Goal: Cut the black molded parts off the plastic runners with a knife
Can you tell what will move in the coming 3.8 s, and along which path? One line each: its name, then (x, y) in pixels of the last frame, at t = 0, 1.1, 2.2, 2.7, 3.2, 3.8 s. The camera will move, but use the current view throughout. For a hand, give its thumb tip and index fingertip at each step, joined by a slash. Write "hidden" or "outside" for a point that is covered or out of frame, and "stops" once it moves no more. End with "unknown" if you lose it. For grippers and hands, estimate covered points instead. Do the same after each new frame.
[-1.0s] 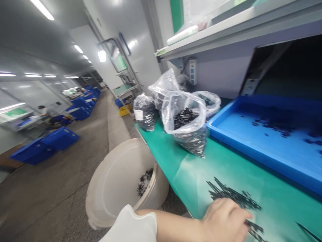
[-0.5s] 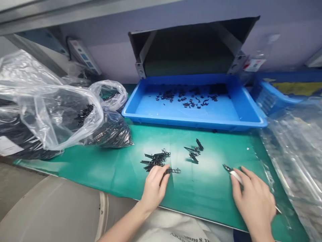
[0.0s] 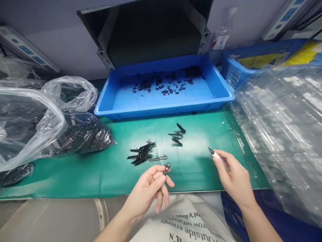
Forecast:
white utility knife: (219, 159) (184, 190) (193, 177) (214, 154) (227, 166) (227, 166)
black plastic runner with molded parts: (177, 135) (177, 135) (177, 135) (177, 135) (177, 135) (194, 174)
black molded part with ring end: (166, 169) (173, 179) (171, 174) (20, 139) hidden hidden
left hand: (167, 173)/(169, 172) (176, 179)/(172, 180) (175, 176)/(174, 177) (29, 146)/(19, 137) (162, 140)/(157, 135) (200, 192)/(191, 180)
right hand: (215, 159)/(211, 154) (187, 190)/(175, 176) (194, 176)/(186, 165) (212, 160)/(207, 149) (217, 161)/(210, 153) (197, 176)/(186, 170)

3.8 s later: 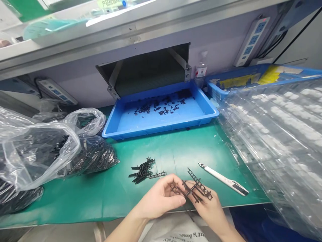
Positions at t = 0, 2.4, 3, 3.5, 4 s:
black plastic runner with molded parts: (191, 189) (198, 160) (193, 205) (191, 198) (184, 200)
left hand: (189, 201)/(182, 192) (194, 137)/(193, 137) (177, 190)/(174, 194) (165, 179)/(162, 184) (163, 184)/(162, 195)
right hand: (190, 189)/(179, 183) (203, 169)/(191, 169) (200, 204)/(183, 201) (187, 200)/(183, 215) (174, 201)/(178, 219)

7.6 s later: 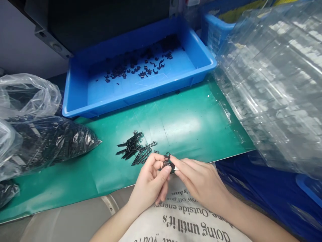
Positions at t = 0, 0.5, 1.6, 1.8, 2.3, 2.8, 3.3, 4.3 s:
white utility knife: (177, 169) (174, 169) (177, 166) (177, 166) (175, 159) (171, 167) (170, 169) (177, 170)
bunch of black molded parts: (168, 163) (166, 164) (142, 164) (149, 159) (158, 166) (157, 164) (158, 166) (141, 170)
left hand: (169, 165)/(166, 164) (169, 164)/(166, 166) (149, 162)/(146, 160) (148, 160)/(149, 157) (166, 167)/(163, 163) (164, 166)/(162, 165) (165, 166)/(160, 169) (148, 168)/(145, 171)
right hand: (180, 169)/(169, 158) (178, 171)/(166, 160) (175, 166)/(167, 155) (170, 165)/(165, 155) (168, 159)/(168, 167) (173, 168)/(164, 159) (174, 170)/(165, 159) (173, 171)/(164, 160)

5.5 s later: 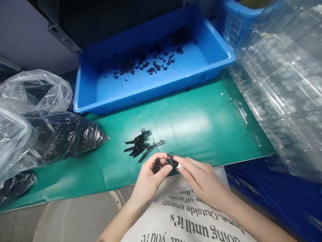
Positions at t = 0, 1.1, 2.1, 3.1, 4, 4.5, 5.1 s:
white utility knife: (181, 167) (179, 169) (182, 162) (179, 167) (177, 165) (190, 158) (187, 156)
bunch of black molded parts: (161, 165) (162, 166) (152, 167) (159, 164) (160, 164) (157, 152) (163, 160)
left hand: (170, 164)/(168, 158) (172, 164)/(170, 163) (156, 163)/(154, 162) (168, 161)/(168, 159) (169, 160)/(167, 162) (158, 150)/(156, 148) (176, 162)/(172, 162)
right hand: (181, 167)/(171, 158) (181, 169)/(171, 158) (171, 163)/(168, 159) (181, 167)/(170, 158) (180, 165)/(169, 156) (179, 157)/(175, 151) (184, 156)/(175, 153)

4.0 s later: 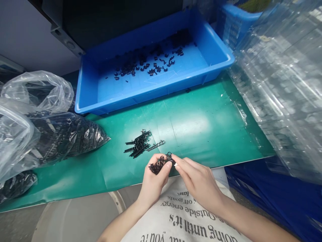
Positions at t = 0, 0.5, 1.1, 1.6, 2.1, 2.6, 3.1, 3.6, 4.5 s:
white utility knife: (177, 165) (190, 159) (187, 156) (183, 167) (184, 169) (180, 168) (188, 169) (185, 160) (179, 169)
bunch of black molded parts: (160, 165) (158, 153) (163, 160) (163, 161) (165, 162) (162, 163) (137, 157) (157, 173) (158, 164)
left hand: (169, 161)/(167, 163) (159, 150)/(156, 149) (176, 162)/(172, 162) (175, 164)/(174, 160) (176, 165)/(175, 163) (173, 163)/(170, 169) (139, 154)/(137, 150) (166, 170)/(161, 171) (170, 165)/(168, 160)
right hand: (180, 166)/(169, 156) (179, 158)/(175, 152) (184, 157)/(175, 153) (185, 168)/(173, 157) (187, 169)/(175, 159) (183, 168)/(172, 158) (179, 167)/(173, 159) (174, 161)/(171, 163) (181, 170)/(169, 159)

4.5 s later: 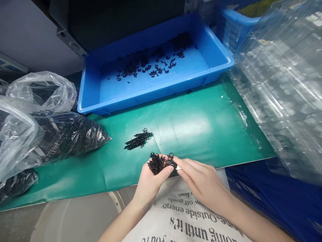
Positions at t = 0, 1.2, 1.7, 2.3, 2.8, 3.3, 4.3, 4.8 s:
white utility knife: (180, 169) (184, 168) (185, 158) (181, 168) (180, 168) (185, 170) (185, 157) (181, 167)
bunch of black molded parts: (158, 163) (124, 149) (163, 167) (161, 162) (160, 164) (124, 142) (159, 160) (160, 161)
left hand: (171, 165)/(169, 160) (131, 147)/(128, 146) (176, 172)/(172, 171) (172, 164)/(170, 163) (172, 163)/(171, 164) (132, 141)/(130, 139) (172, 163)/(171, 165) (173, 164)/(171, 169)
right hand: (181, 169)/(170, 159) (175, 167)/(169, 159) (174, 158)/(174, 165) (183, 167)/(172, 158) (181, 169)/(171, 159) (178, 169)/(171, 158) (180, 158)/(172, 153) (184, 167)/(172, 157)

